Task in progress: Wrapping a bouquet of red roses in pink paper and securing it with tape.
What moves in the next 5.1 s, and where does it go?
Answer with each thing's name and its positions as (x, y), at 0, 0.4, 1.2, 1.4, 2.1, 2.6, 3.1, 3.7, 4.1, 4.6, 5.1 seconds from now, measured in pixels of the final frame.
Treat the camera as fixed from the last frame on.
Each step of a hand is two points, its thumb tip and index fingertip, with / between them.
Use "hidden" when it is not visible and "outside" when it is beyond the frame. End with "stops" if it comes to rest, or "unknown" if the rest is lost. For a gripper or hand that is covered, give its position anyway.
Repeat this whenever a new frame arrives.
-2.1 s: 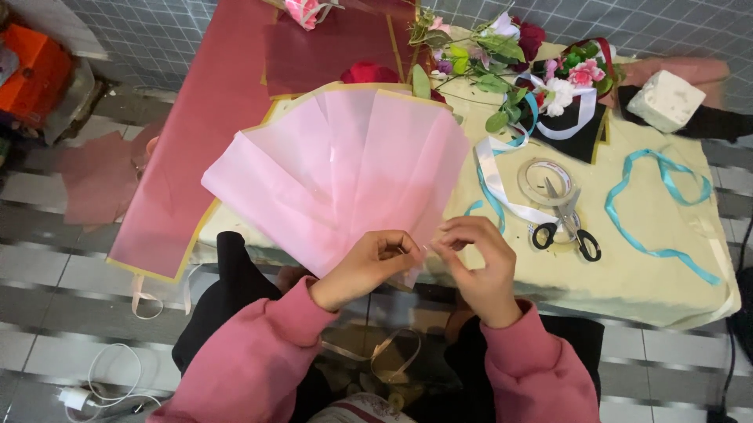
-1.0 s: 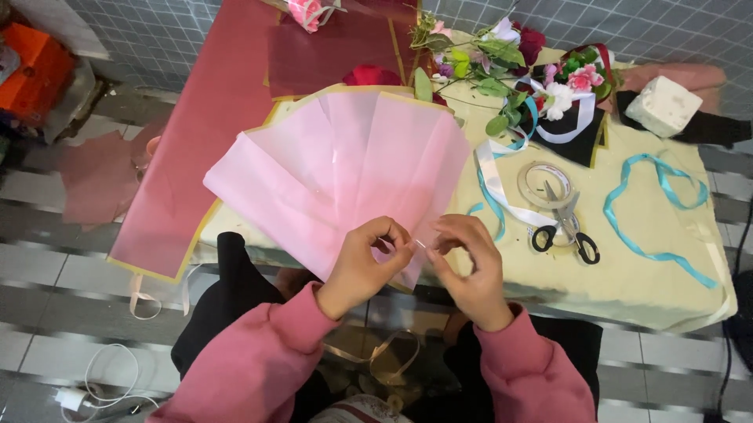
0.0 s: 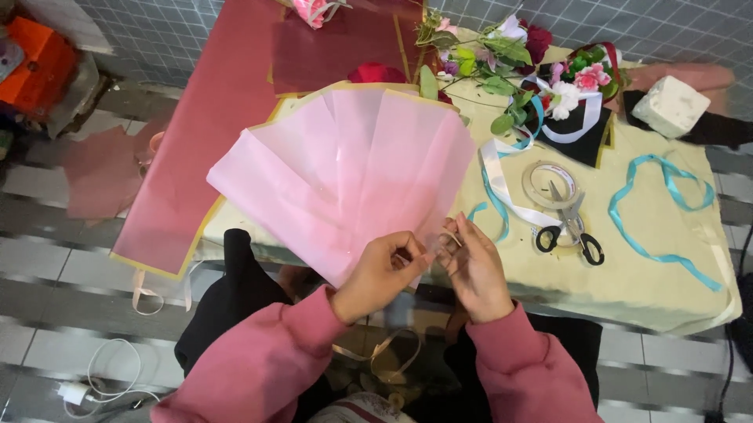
strip of clear tape: (438, 244) (445, 234) (425, 180) (423, 177) (415, 185) (414, 186) (415, 185) (415, 185) (412, 187) (412, 190) (414, 179)
left hand: (429, 261)/(419, 267) (426, 259)/(420, 267) (405, 205)/(398, 211) (408, 197)/(396, 206) (407, 204)/(411, 195) (406, 204)/(401, 208) (405, 206)/(399, 186) (403, 206)/(391, 177) (401, 207)/(389, 174) (400, 209)/(388, 172) (401, 213)/(406, 189)
right hand: (465, 215)/(451, 227) (461, 217)/(460, 207) (437, 154)/(441, 149) (432, 157)/(433, 153) (417, 170)/(422, 165) (416, 172)/(420, 165) (418, 166)/(422, 162) (420, 168)/(425, 162) (416, 173)/(421, 166) (416, 175)/(424, 156) (421, 165)/(436, 144)

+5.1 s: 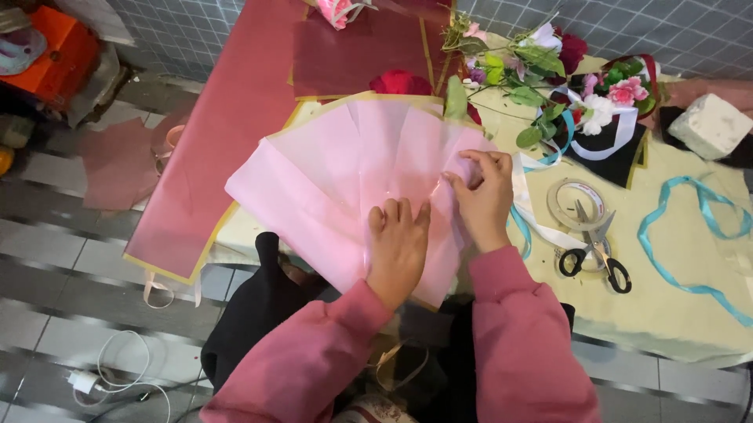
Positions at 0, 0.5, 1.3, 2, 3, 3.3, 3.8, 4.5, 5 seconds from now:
pleated pink wrapping paper: (365, 184) (364, 185) (369, 184) (370, 188) (380, 196) (370, 198) (365, 190) (380, 184) (520, 148)
red rose bouquet in white foam block: (401, 83) (401, 83) (401, 83) (401, 83) (401, 83) (401, 83) (401, 83) (392, 77) outside
strip of clear tape: (434, 193) hidden hidden (411, 249) (411, 249) (411, 249) hidden hidden hidden
left hand: (420, 229)/(427, 204) (429, 248)/(418, 244) (426, 257)/(419, 248) (427, 342)/(448, 311) (292, 187)/(309, 177) (288, 184)/(289, 130) (394, 272)/(364, 215) (386, 225)/(358, 193) (468, 232)/(444, 170)
right hand: (443, 179)/(461, 158) (421, 219)/(436, 156) (484, 156)/(503, 124) (503, 214)/(509, 184) (503, 231)/(509, 203) (505, 231)/(504, 218) (478, 219)/(445, 234) (422, 270)/(420, 242) (477, 231)/(474, 196)

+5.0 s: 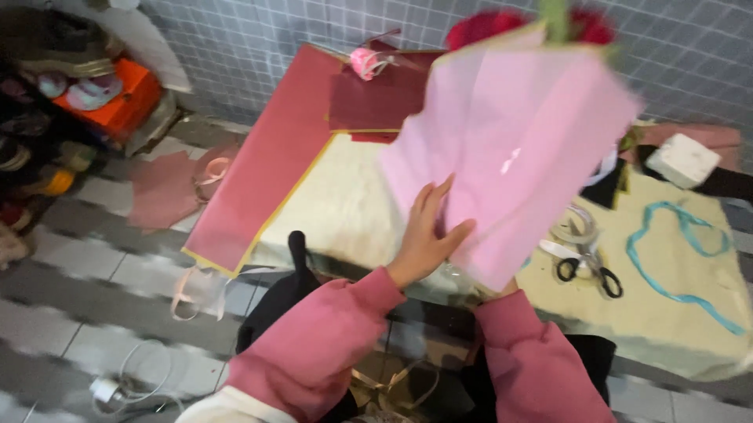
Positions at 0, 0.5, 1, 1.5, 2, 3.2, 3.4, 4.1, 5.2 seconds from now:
pleated pink wrapping paper: (508, 159) (428, 210) (428, 224) (432, 234) (428, 234) (423, 242) (423, 242) (426, 239) (437, 238)
red rose bouquet in white foam block: (518, 33) (459, 142) (460, 164) (438, 184) (441, 182) (434, 185) (433, 187) stops
left hand: (471, 226)/(452, 179) (440, 211)/(437, 175) (331, 187)/(308, 173) (424, 267)/(425, 239) (422, 257)/(420, 221) (340, 225)/(327, 231) (357, 258)/(356, 274) (368, 265)/(361, 241) (388, 251)/(398, 240)
right hand: (479, 225)/(475, 199) (483, 228)/(517, 190) (483, 221)/(495, 197) (435, 257)/(458, 220) (437, 247)/(461, 212) (437, 285)/(438, 224) (432, 281)/(433, 226) (405, 278)/(411, 232) (425, 281)/(419, 240)

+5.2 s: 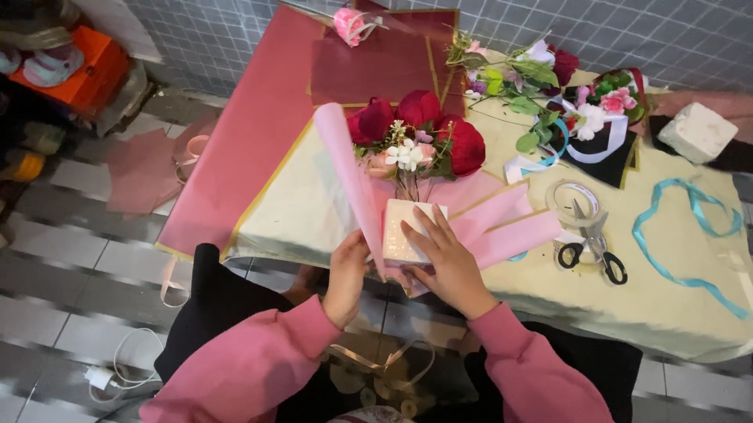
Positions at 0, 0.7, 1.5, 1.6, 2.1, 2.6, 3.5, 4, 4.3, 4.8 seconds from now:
pleated pink wrapping paper: (418, 223) (424, 219) (427, 219) (426, 219) (421, 218) (418, 213) (418, 214) (420, 214) (422, 215) (427, 211)
left hand: (365, 237)/(378, 224) (386, 234)/(381, 211) (380, 205)/(364, 189) (387, 204)/(365, 186) (367, 181)/(349, 162) (335, 141)/(338, 134) (321, 133)/(321, 110) (326, 127)/(324, 122) (341, 121)/(335, 126) (359, 105)/(355, 113)
right hand: (407, 268)/(399, 225) (422, 267)/(411, 225) (426, 236)/(412, 228) (418, 239)/(411, 235) (394, 251)/(406, 250) (402, 256)/(412, 253) (398, 253)/(410, 255) (397, 258)/(409, 259) (398, 257)/(411, 259) (398, 249)/(412, 260)

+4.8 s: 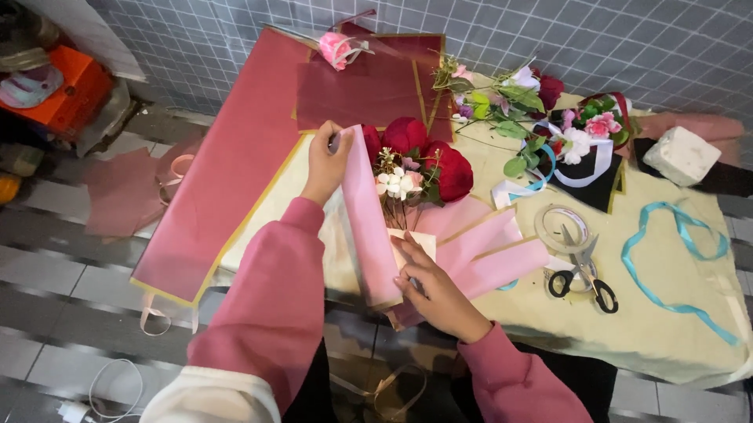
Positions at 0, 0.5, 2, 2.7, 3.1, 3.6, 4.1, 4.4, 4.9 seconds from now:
pleated pink wrapping paper: (421, 241) (419, 240) (421, 243) (422, 243) (411, 234) (416, 238) (406, 239) (407, 252) (395, 238)
left hand: (351, 131)/(346, 140) (359, 135)/(351, 135) (399, 293)/(401, 275) (402, 302)/(404, 272) (401, 302)/(403, 272) (416, 297)/(420, 249) (406, 294)/(425, 224) (409, 297)/(426, 226) (384, 303)/(388, 273)
right hand: (392, 280)/(407, 292) (391, 286)/(407, 291) (448, 276)/(456, 259) (435, 297)/(445, 290) (430, 296)/(443, 272) (443, 301)/(462, 282) (463, 290)/(473, 273) (449, 280)/(485, 248) (391, 267)/(432, 237)

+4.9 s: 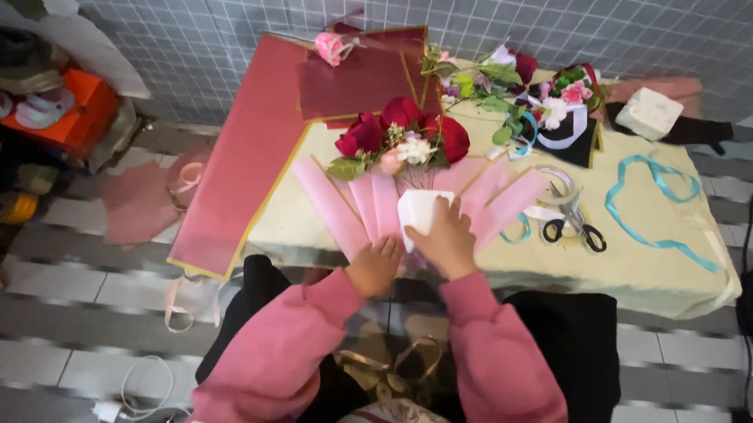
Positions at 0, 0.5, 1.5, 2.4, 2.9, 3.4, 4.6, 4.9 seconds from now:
red rose bouquet in white foam block: (413, 161) (421, 132) (416, 154) (419, 167) stops
left hand: (401, 269)/(402, 242) (390, 275)/(409, 249) (373, 243)/(377, 202) (404, 240)/(404, 200) (417, 258)/(438, 207) (422, 260)/(440, 208) stops
right hand: (407, 230)/(440, 202) (465, 158)/(471, 159) (389, 222)/(416, 192) (442, 237)/(466, 217) (447, 260)/(459, 268) (454, 261)/(464, 263) (420, 271)/(429, 262) (421, 272)/(426, 264)

